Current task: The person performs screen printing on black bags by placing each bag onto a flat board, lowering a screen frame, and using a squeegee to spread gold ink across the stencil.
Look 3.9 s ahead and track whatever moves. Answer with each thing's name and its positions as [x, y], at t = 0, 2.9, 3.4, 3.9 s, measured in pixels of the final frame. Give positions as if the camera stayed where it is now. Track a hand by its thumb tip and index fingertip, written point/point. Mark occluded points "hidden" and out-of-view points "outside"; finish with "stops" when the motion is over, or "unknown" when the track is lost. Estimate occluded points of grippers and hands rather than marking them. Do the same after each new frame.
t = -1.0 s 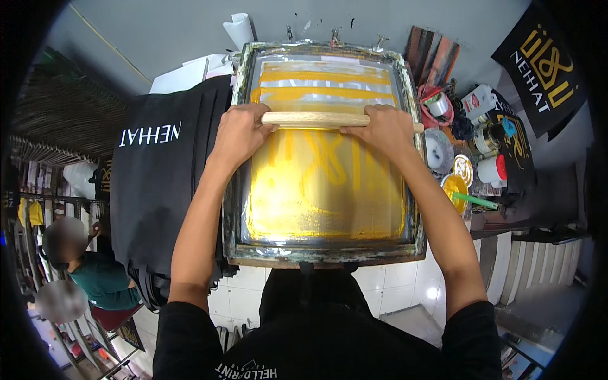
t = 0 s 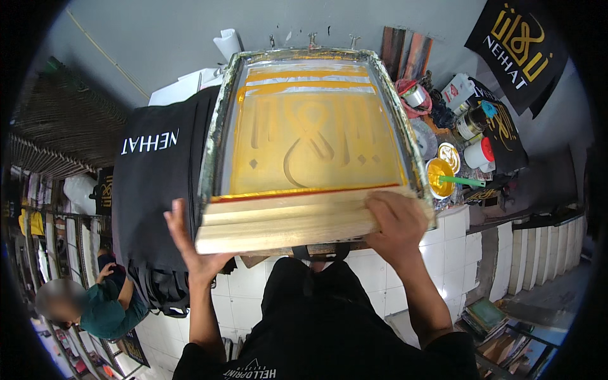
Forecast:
wooden squeegee: [312, 220] hidden hidden [322, 189]
black NEHHAT tote bag: [157, 185] [317, 159] [324, 153] hidden
left hand: [248, 250]/[173, 209] [375, 106]/[340, 73] [379, 82]/[346, 57] [277, 243]/[288, 246]

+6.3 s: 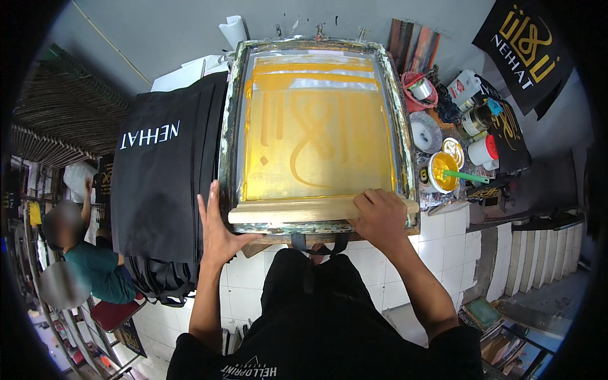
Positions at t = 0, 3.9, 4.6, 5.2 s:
wooden squeegee: [321, 210] hidden [325, 202] [313, 69]
screen printing frame with gold stencil: [318, 135] outside [316, 129] [315, 135]
black NEHHAT tote bag: [154, 179] [322, 143] hidden hidden
left hand: [264, 234]/[223, 186] [390, 84]/[353, 54] [288, 237]/[295, 236] [284, 241]/[299, 238]

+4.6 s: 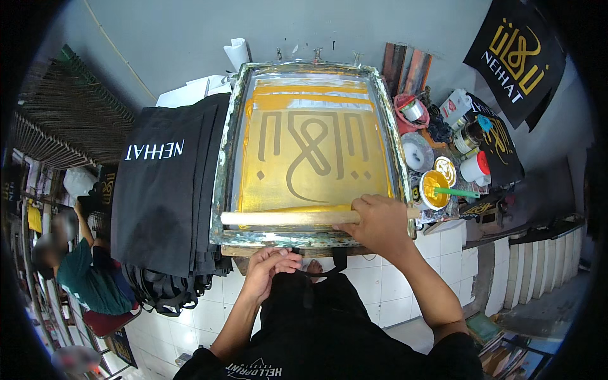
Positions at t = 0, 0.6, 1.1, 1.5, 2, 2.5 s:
wooden squeegee: [318, 218] [310, 93] [307, 99] [307, 134] [313, 223] [310, 210]
screen printing frame with gold stencil: [312, 150] [310, 156] [310, 156] [310, 156] [310, 156] [312, 137]
left hand: [283, 251]/[290, 251] [279, 255]/[294, 253] [266, 108]/[262, 90] [265, 140]/[260, 130] [257, 231]/[253, 218] [235, 239]/[147, 194]
right hand: [339, 226]/[359, 212] [327, 104]/[341, 90] [319, 113]/[343, 102] [322, 146]/[347, 133] [340, 231]/[352, 217] [377, 211]/[377, 192]

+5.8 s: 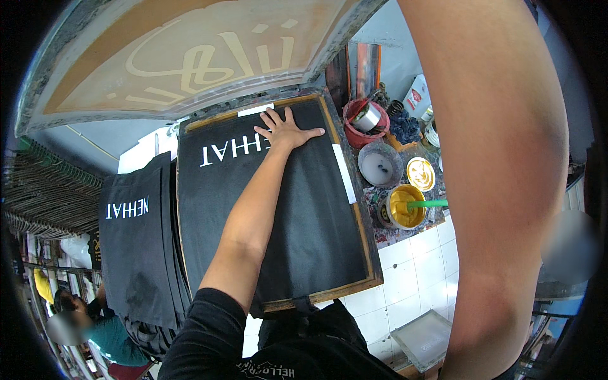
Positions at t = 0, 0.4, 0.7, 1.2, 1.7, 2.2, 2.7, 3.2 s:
wooden squeegee: hidden hidden [188, 181] [270, 280] [242, 135] [240, 152] [252, 228] [272, 280]
screen printing frame with gold stencil: hidden hidden [225, 189] [256, 199] stops
left hand: [324, 133]/[285, 109] [301, 109]/[275, 92] [169, 293]/[189, 277] [253, 308]/[261, 304] [248, 311]/[266, 305] [198, 175]/[190, 157] [203, 245]/[198, 232] [222, 303]/[177, 273]

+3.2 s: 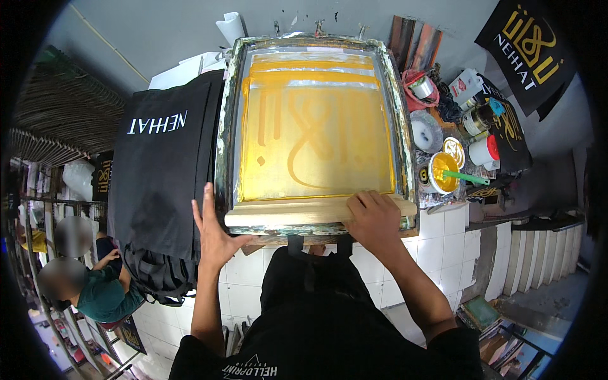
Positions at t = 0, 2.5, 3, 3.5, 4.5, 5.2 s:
wooden squeegee: [319, 211] hidden hidden hidden [317, 126] [312, 73]
screen printing frame with gold stencil: [315, 133] hidden hidden outside [313, 131] [314, 135]
black NEHHAT tote bag: [154, 169] [315, 146] [317, 143] [331, 140] hidden hidden
left hand: [253, 232]/[215, 188] [380, 99]/[352, 64] [381, 93]/[349, 60] [382, 55]/[354, 36] [282, 246]/[291, 240] [267, 79]/[263, 64]

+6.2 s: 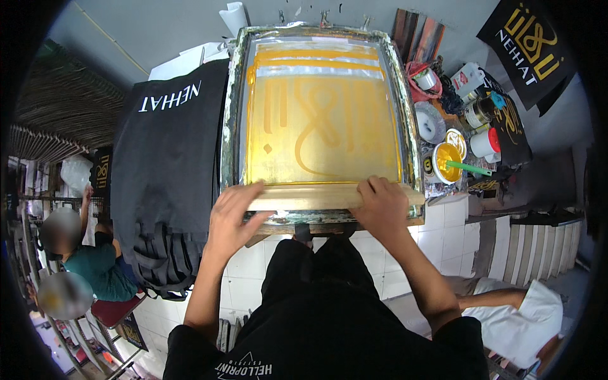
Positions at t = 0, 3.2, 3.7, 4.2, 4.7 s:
wooden squeegee: [325, 197] hidden hidden hidden [333, 165]
screen printing frame with gold stencil: [320, 123] hidden hidden hidden [322, 109]
black NEHHAT tote bag: [165, 150] [321, 136] [323, 131] [344, 121] hidden
left hand: [266, 216]/[251, 183] [384, 84]/[350, 53] [384, 81]/[350, 50] [397, 78]/[378, 52] [284, 221]/[293, 221]

